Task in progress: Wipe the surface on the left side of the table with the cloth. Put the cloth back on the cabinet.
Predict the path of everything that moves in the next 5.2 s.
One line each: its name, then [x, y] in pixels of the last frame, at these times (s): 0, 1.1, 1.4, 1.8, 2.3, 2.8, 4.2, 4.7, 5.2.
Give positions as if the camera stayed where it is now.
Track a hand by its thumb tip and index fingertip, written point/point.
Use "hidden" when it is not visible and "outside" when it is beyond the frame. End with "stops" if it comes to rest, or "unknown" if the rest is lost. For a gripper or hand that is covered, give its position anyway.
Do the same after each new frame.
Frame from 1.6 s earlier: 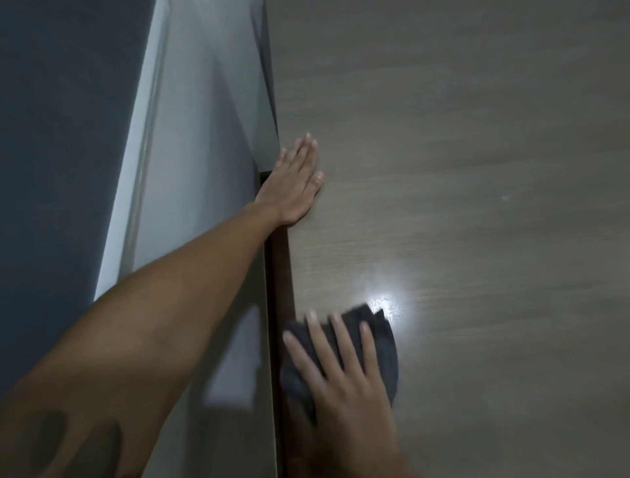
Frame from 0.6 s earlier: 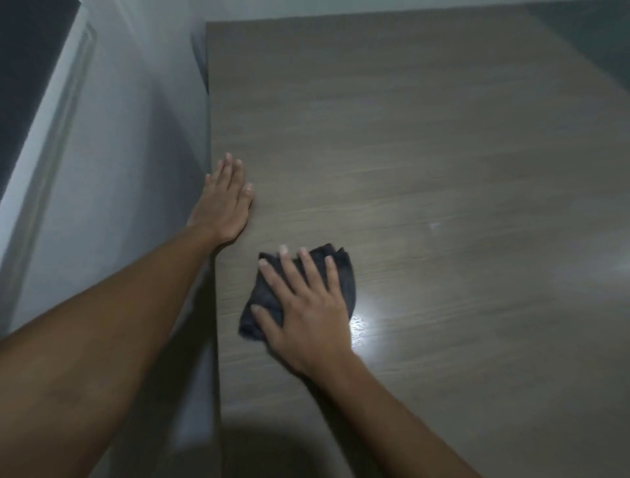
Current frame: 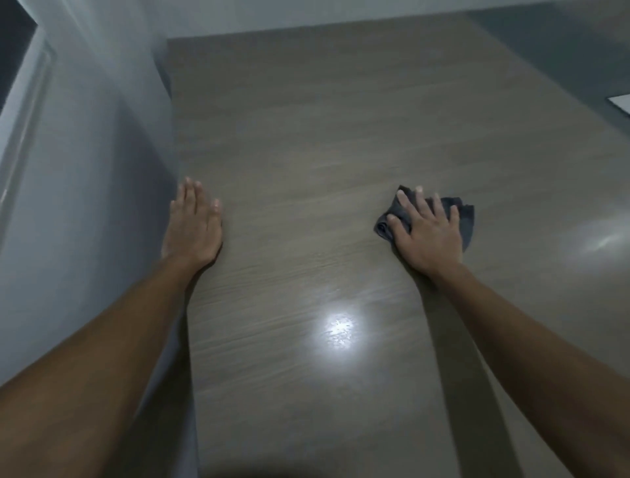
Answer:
dark gray cloth: [425, 219] outside outside outside outside outside outside hidden hidden
left hand: [211, 205]/[192, 187] [206, 467]/[174, 424] outside outside outside/[330, 463] [478, 469]/[453, 431] outside unknown
right hand: [392, 218]/[404, 192] outside/[275, 462] outside outside/[436, 473] outside/[511, 429] [533, 464]/[511, 402] outside unknown

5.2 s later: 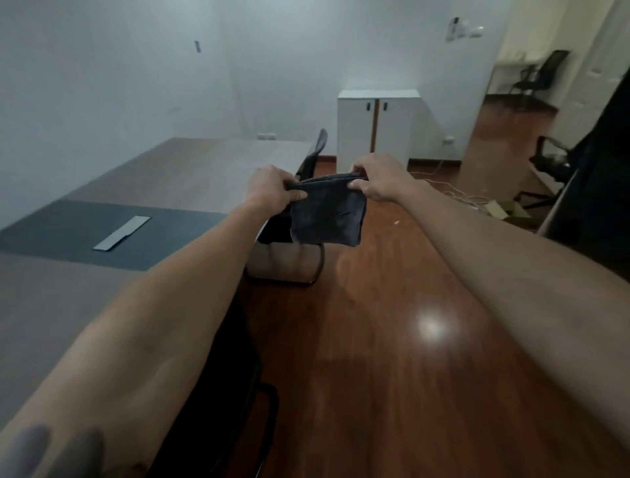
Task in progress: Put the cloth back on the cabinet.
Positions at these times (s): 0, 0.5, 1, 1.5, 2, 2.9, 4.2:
dark gray cloth: [328, 210] [388, 176] [387, 125] [376, 109] [369, 95] [370, 79] [354, 95]
left hand: [304, 194]/[297, 192] [374, 158]/[371, 158] [377, 113]/[374, 114] [368, 98]/[366, 99] [362, 88]/[361, 89] [364, 74]/[363, 75] [349, 90]/[348, 90]
right hand: [349, 185]/[352, 180] [406, 156]/[410, 155] [402, 112]/[406, 113] [387, 97]/[389, 97] [378, 86]/[379, 87] [376, 72]/[377, 72] [359, 90]/[360, 90]

